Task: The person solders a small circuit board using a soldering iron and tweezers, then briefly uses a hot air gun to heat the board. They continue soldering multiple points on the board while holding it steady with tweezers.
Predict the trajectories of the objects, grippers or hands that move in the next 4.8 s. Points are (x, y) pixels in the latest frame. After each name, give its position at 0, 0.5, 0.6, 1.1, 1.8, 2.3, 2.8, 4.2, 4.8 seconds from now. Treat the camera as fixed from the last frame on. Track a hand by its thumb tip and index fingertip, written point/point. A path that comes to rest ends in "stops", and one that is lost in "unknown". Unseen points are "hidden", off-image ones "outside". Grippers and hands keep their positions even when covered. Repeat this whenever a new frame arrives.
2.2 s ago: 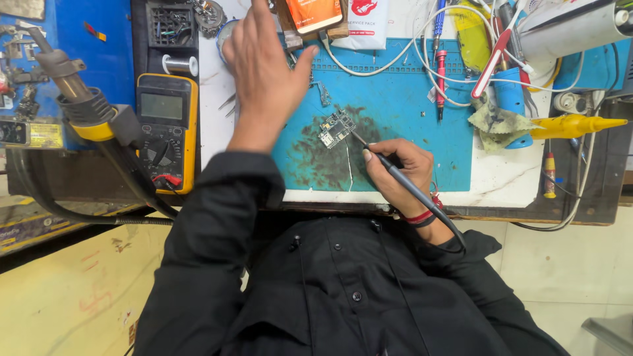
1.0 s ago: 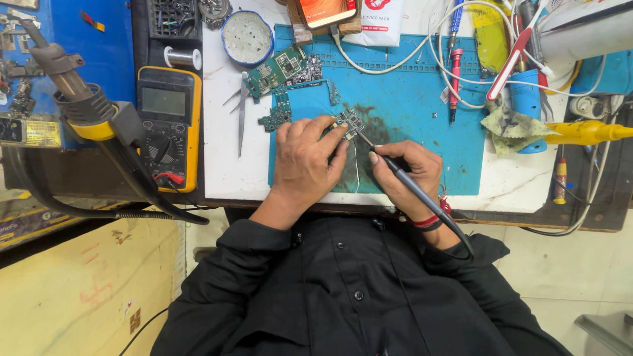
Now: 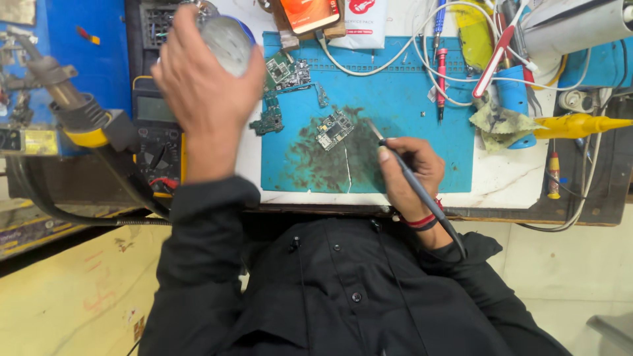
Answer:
grey soldering iron: (408, 173) (415, 156) (422, 145) (364, 144) (312, 170) (306, 184) (298, 246) (295, 193) (287, 187)
round blue tin of flux paste: (226, 46) (349, 127) stops
small dark circuit board: (334, 130) (334, 130) (334, 130) (334, 130) (334, 130) (334, 130) (334, 130) (257, 158) (253, 151)
left hand: (263, 51)/outside (352, 151)/(342, 118) (329, 225)/(340, 198) (252, 245)/(256, 239) (251, 221)/(254, 211) (256, 222)/(262, 212) (243, 235)/(245, 225) (254, 174)/(248, 154) (249, 167)/(244, 149)
right hand: (386, 150)/(393, 141) (394, 136)/(400, 126) (400, 127)/(404, 122) (337, 127)/(344, 129) (294, 159)/(298, 154) (288, 173)/(288, 167) (293, 244)/(282, 239) (279, 181)/(281, 179) (273, 177)/(275, 174)

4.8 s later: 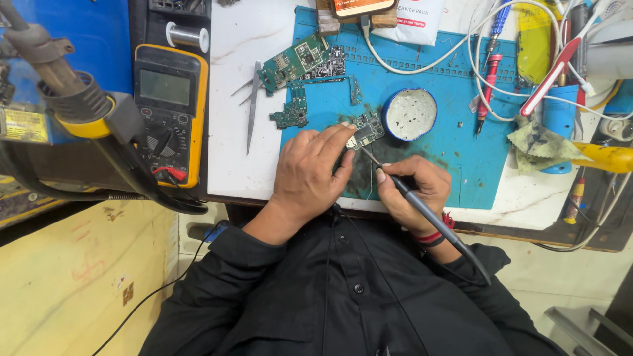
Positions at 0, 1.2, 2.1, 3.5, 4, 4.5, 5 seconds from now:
grey soldering iron: (407, 191) (374, 163) (371, 161) (388, 162) (422, 205) (437, 221) (437, 221)
small dark circuit board: (364, 130) (352, 127) (352, 124) (354, 117) (356, 124) (358, 153) (358, 153)
black hot air gun with yellow collar: (86, 122) (86, 122) (86, 122) (86, 122) (86, 122) (86, 122) (80, 98)
left hand: (351, 155)/(353, 126) (334, 146)/(333, 119) (334, 144)/(334, 116) (340, 140)/(340, 113) (342, 148)/(342, 121) (286, 201)/(275, 190) (140, 172)/(119, 172)
right hand: (382, 172)/(388, 168) (362, 162)/(372, 154) (356, 161)/(366, 154) (364, 155)/(373, 152) (397, 170)/(405, 164) (474, 165)/(477, 150) (371, 240)/(363, 238)

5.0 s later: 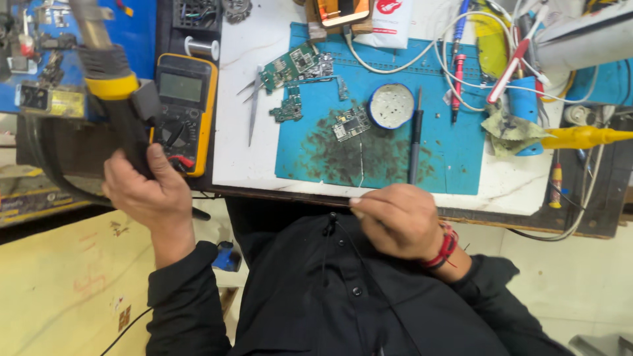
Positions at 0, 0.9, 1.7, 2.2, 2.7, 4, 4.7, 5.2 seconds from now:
black hot air gun with yellow collar: (112, 84) (315, 124) (29, 203) (83, 202) (133, 214) (311, 130) (304, 135) (306, 135)
steel tweezers with spread tips: (249, 89) (249, 89) hidden hidden (268, 24) (378, 182) (372, 174) (368, 177)
left hand: (156, 146)/(137, 150) (283, 209)/(261, 157) (4, 330)/(2, 265) outside/(9, 273) outside/(18, 261) (304, 100)/(299, 115) (294, 108)/(289, 123) (296, 109)/(291, 123)
right hand: (367, 207)/(358, 200) (298, 166)/(279, 146) (217, 97)/(224, 92) (237, 83)/(239, 83) outside (372, 174)/(373, 160) (359, 169)/(364, 157) (356, 171)/(362, 160)

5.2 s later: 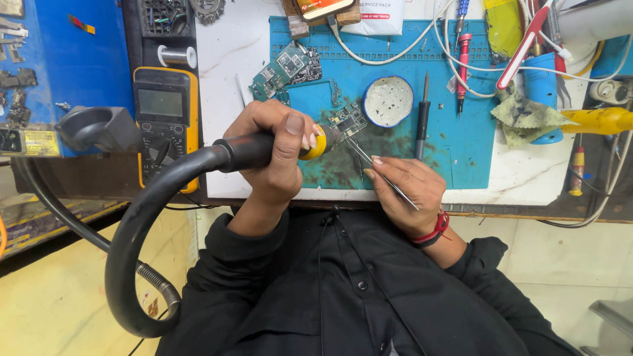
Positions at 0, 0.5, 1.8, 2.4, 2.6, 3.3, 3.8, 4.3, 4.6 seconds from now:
black hot air gun with yellow collar: (310, 142) (310, 145) (311, 149) (312, 150) (312, 151) (311, 152) stops
left hand: (295, 116)/(291, 133) (299, 120)/(293, 137) (299, 126)/(295, 140) (299, 127)/(293, 144) (296, 128)/(294, 146) (297, 132)/(293, 147) (297, 131)/(292, 147) (296, 133)/(293, 148) (292, 137)/(290, 150)

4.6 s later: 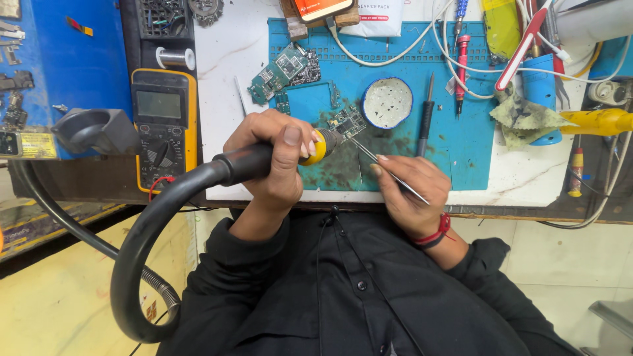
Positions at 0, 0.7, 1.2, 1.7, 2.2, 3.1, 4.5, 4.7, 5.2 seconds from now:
grey soldering iron: (426, 123) (426, 123) (426, 123) (426, 123) (426, 123) (533, 136) (398, 161) stops
small dark circuit board: (346, 123) (346, 123) (346, 123) (346, 123) (346, 123) (346, 123) (351, 105) stops
black hot air gun with yellow collar: (311, 147) (6, 197) (62, 122) (98, 120) stops
steel tweezers with spread tips: (391, 172) (411, 184) (410, 194) (415, 195) (391, 221) (287, 123) (306, 122) stops
left hand: (292, 129)/(290, 142) outside/(33, 209) (54, 203)/(103, 177) (123, 194)/(167, 177) (355, 206)/(367, 182) (315, 131)/(312, 117) (332, 120)/(325, 114) stops
right hand: (376, 166)/(381, 156) (397, 177)/(405, 169) (396, 187)/(404, 179) (398, 189)/(407, 179) (364, 207)/(369, 202) (498, 146)/(521, 130) (375, 144)/(380, 140) stops

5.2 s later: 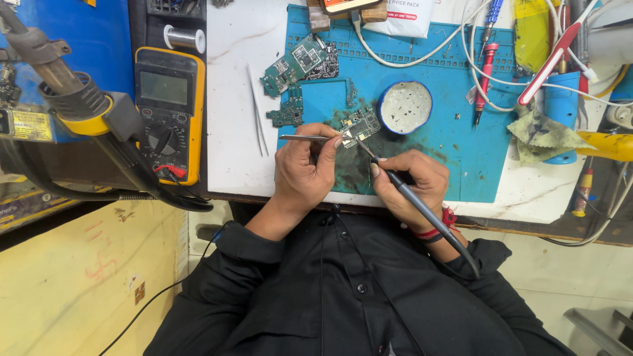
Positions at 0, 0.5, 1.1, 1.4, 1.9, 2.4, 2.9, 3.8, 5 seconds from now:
grey soldering iron: (400, 185) (400, 184) (400, 185) (401, 185) (402, 186) (404, 185) (404, 186) (456, 181) (419, 180)
steel tweezers with spread tips: (312, 137) (312, 138) (312, 139) (312, 139) (313, 138) (315, 139) (315, 139) (369, 123) (300, 143)
left hand: (339, 138)/(332, 132) (340, 138)/(333, 132) (340, 138)/(333, 132) (341, 138)/(334, 132) (341, 139)/(334, 133) (342, 139)/(336, 134) (343, 140)/(336, 134) (390, 123)/(385, 114) (333, 142)/(327, 137)
right hand: (379, 167)/(383, 162) (380, 167)/(384, 163) (378, 167)/(384, 162) (380, 166)/(384, 160) (380, 167)/(384, 161) (381, 167)/(385, 161) (383, 169)/(387, 162) (448, 163)/(458, 154) (394, 165)/(404, 153)

